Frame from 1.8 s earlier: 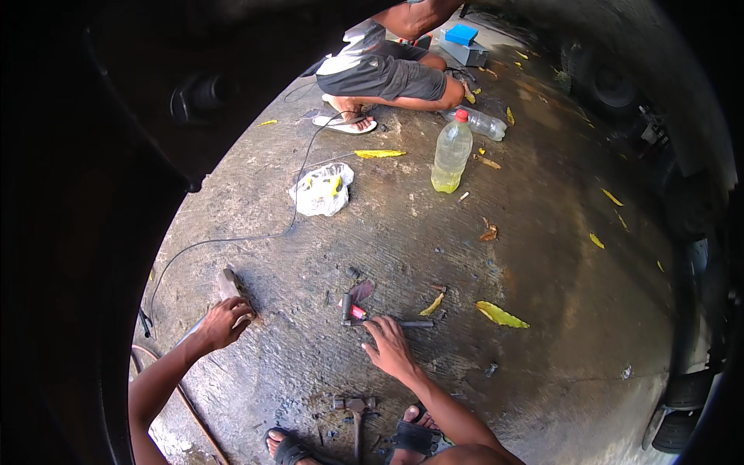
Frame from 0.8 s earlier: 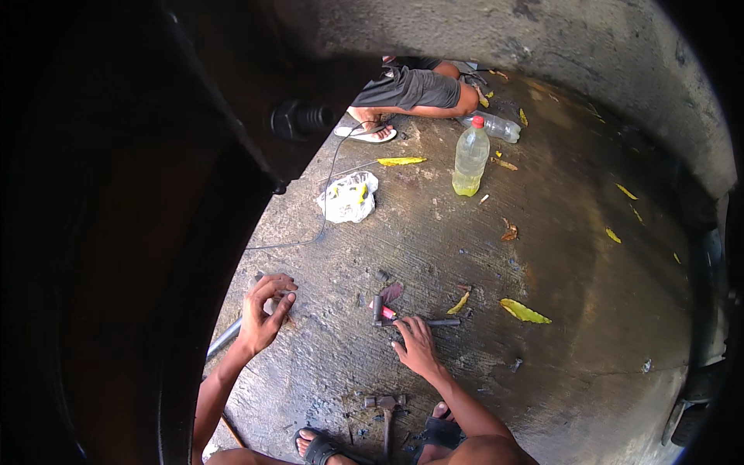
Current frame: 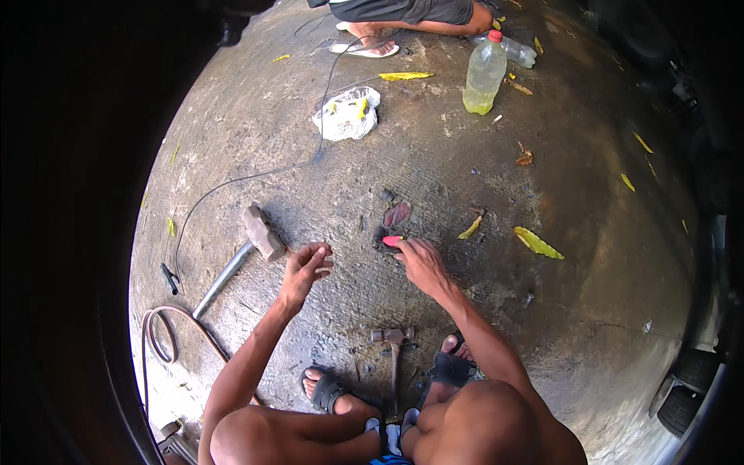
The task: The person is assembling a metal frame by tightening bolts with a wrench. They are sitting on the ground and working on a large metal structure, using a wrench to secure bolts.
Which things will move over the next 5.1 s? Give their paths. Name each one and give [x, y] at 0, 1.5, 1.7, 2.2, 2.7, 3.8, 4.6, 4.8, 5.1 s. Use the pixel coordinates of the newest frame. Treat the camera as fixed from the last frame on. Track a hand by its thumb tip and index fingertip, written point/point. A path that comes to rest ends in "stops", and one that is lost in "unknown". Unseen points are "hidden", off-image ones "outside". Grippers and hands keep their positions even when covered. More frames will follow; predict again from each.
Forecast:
long steel socket wrench handle: [418, 252] [470, 234] [468, 223] [464, 159] hidden [407, 88] [405, 99] [405, 102] [434, 120]
long dark deep socket: [379, 236] [349, 250] [345, 256] stops
left hand: [321, 248]/[328, 249] [338, 266]/[346, 247] [312, 275]/[317, 260] [350, 204]/[348, 195] [353, 164]/[343, 158] stops
right hand: [399, 256]/[397, 247] [472, 245]/[473, 237] [486, 235]/[493, 225] [481, 156]/[483, 165] [428, 52]/[436, 55] [420, 45]/[431, 49] [398, 66]/[401, 65] [408, 63]/[415, 63] [449, 116]/[451, 110]

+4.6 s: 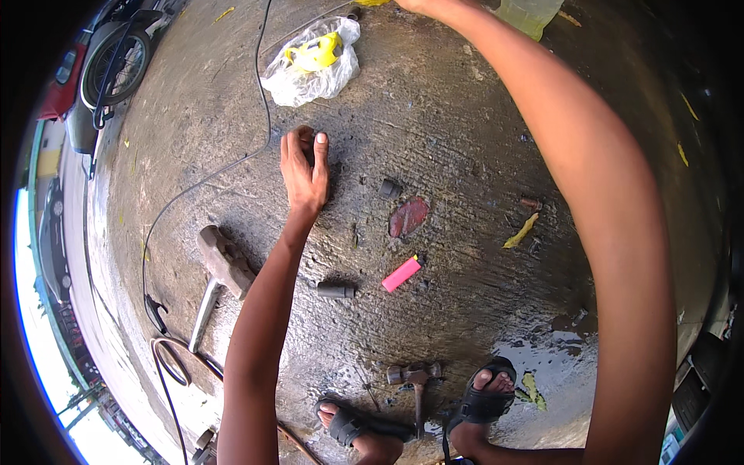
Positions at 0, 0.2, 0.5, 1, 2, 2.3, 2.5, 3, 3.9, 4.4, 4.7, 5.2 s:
long steel socket wrench handle: [395, 24] [394, 29] [468, 58] [559, 183] [531, 292] [498, 384] [485, 441] hidden hidden hidden hidden hidden
short black socket: hidden hidden hidden hidden [497, 319] [477, 410] outside hidden hidden hidden hidden hidden
left hand: [320, 133]/[308, 133] [311, 137]/[303, 138] [320, 133]/[308, 131] [359, 37]/[361, 34] [498, 336]/[497, 283] [468, 400]/[481, 373] [445, 430]/[470, 417] unknown
right hand: outside outside [505, 50]/[504, 38] [558, 183]/[572, 179] [517, 318]/[535, 279] [480, 399]/[510, 361] [439, 427]/[456, 377] unknown

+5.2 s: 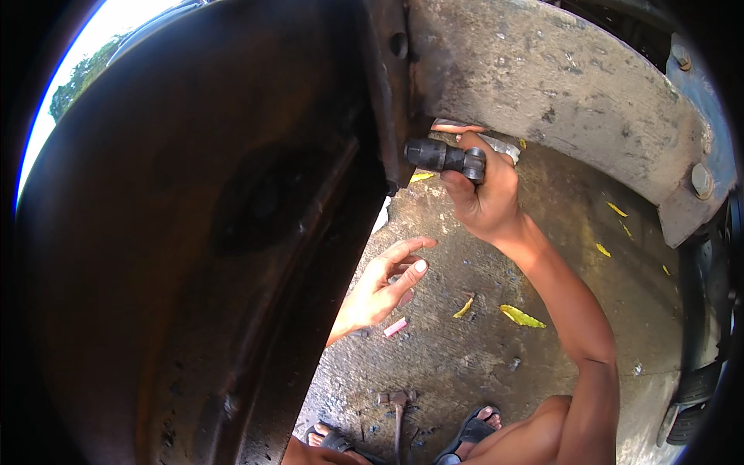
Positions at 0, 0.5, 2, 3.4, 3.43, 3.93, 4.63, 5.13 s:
long steel socket wrench handle: [473, 167] [475, 170] [457, 234] [462, 237] [462, 229] [462, 175] [474, 167] [471, 188]
left hand: [427, 268]/[433, 245] [398, 263]/[407, 249] [470, 295]/[460, 296] [469, 266]/[466, 254] [471, 258]/[468, 245] [478, 199]/[473, 182] [486, 161]/[479, 143] [469, 238]/[467, 208]
right hand: [425, 176]/[438, 135] [428, 186]/[439, 168] [418, 171]/[414, 198] [448, 158]/[450, 199] [445, 160]/[447, 194] [409, 174]/[431, 180] [408, 183]/[442, 164] [447, 166]/[440, 160]

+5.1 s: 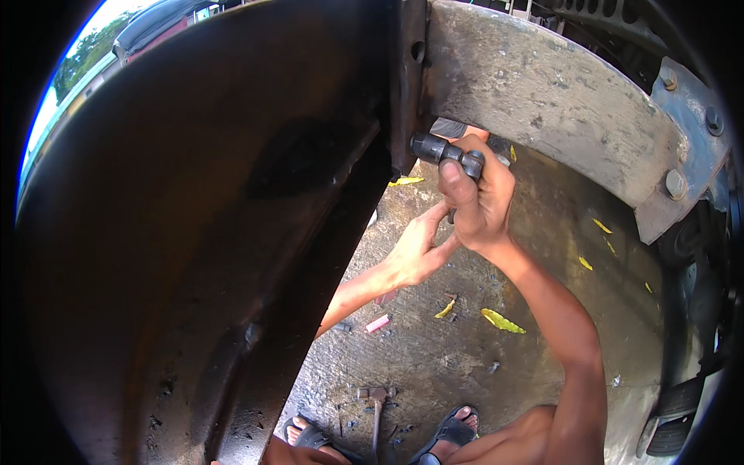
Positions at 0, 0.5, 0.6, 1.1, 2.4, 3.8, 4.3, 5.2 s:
long steel socket wrench handle: [465, 186] [470, 239] [468, 253] [453, 288] [445, 247] [445, 250] [440, 234] [457, 195]
short black socket: [432, 148] [445, 153] [441, 152] [431, 151] [425, 147] [413, 150] [413, 150] [413, 156]
left hand: [459, 235]/[459, 208] [467, 299]/[469, 296] [464, 310]/[469, 315] [437, 371]/[457, 370] [436, 311]/[432, 310] [454, 281]/[454, 311] [446, 268]/[445, 288] [453, 218]/[451, 220]
right hand: [447, 160]/[440, 156] [470, 146]/[460, 188] [460, 145]/[455, 190] [452, 136]/[449, 187] [443, 145]/[454, 202] [428, 151]/[444, 212] [431, 148]/[438, 203] [431, 143]/[435, 171]

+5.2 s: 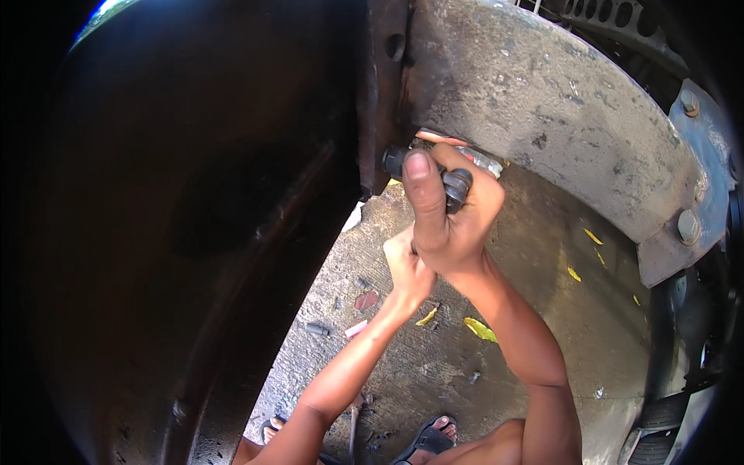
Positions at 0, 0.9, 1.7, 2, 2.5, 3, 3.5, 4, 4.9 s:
long steel socket wrench handle: [445, 209] [425, 262] [429, 246] [430, 243] [450, 199] [456, 185] [469, 197] [457, 263] [442, 301]
short black socket: [399, 164] [407, 159] [401, 157] [402, 158] [403, 167] [412, 162] [431, 166] [423, 160] [417, 164]
left hand: [440, 230]/[438, 232] [432, 301]/[429, 318] [430, 281]/[423, 291] [430, 279]/[426, 284] [451, 219]/[451, 217] [462, 192]/[462, 187] [467, 251]/[471, 224] [446, 332]/[455, 325] [423, 400]/[435, 377]
right hand: [416, 154]/[420, 185] [433, 136]/[424, 211] [423, 141]/[426, 214] [421, 146]/[422, 213] [400, 161]/[424, 189] [401, 168]/[416, 163] [418, 170]/[434, 173] [436, 138]/[441, 198] [429, 131]/[435, 213]

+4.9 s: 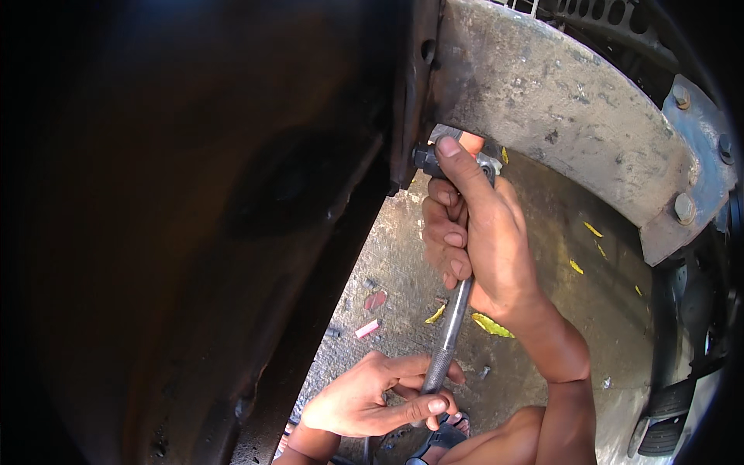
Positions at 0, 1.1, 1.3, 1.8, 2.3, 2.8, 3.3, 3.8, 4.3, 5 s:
long steel socket wrench handle: [463, 291] [471, 178] [472, 179] [479, 181] [479, 179] [476, 169] [474, 181] [476, 240] [477, 287] [470, 299]
short black socket: [432, 160] [430, 154] [427, 152] [426, 160] [419, 156] [436, 148] [440, 155] [454, 167] [436, 158] [434, 160]
left hand: [447, 391]/[455, 368] [468, 233]/[451, 204] [460, 225]/[458, 203] [484, 159]/[474, 144] [489, 159]/[477, 144] [489, 162]/[479, 147] [478, 231]/[465, 203] [460, 282]/[480, 290] [461, 345]/[495, 348] [478, 404]/[488, 360]
right hand: [446, 128]/[453, 207] [413, 175]/[431, 175] [422, 163]/[441, 189] [434, 148]/[447, 164] [414, 139]/[452, 176] [415, 176]/[434, 161] [425, 176]/[441, 170] [472, 157]/[459, 205] [458, 135]/[459, 203] [453, 139]/[447, 209]

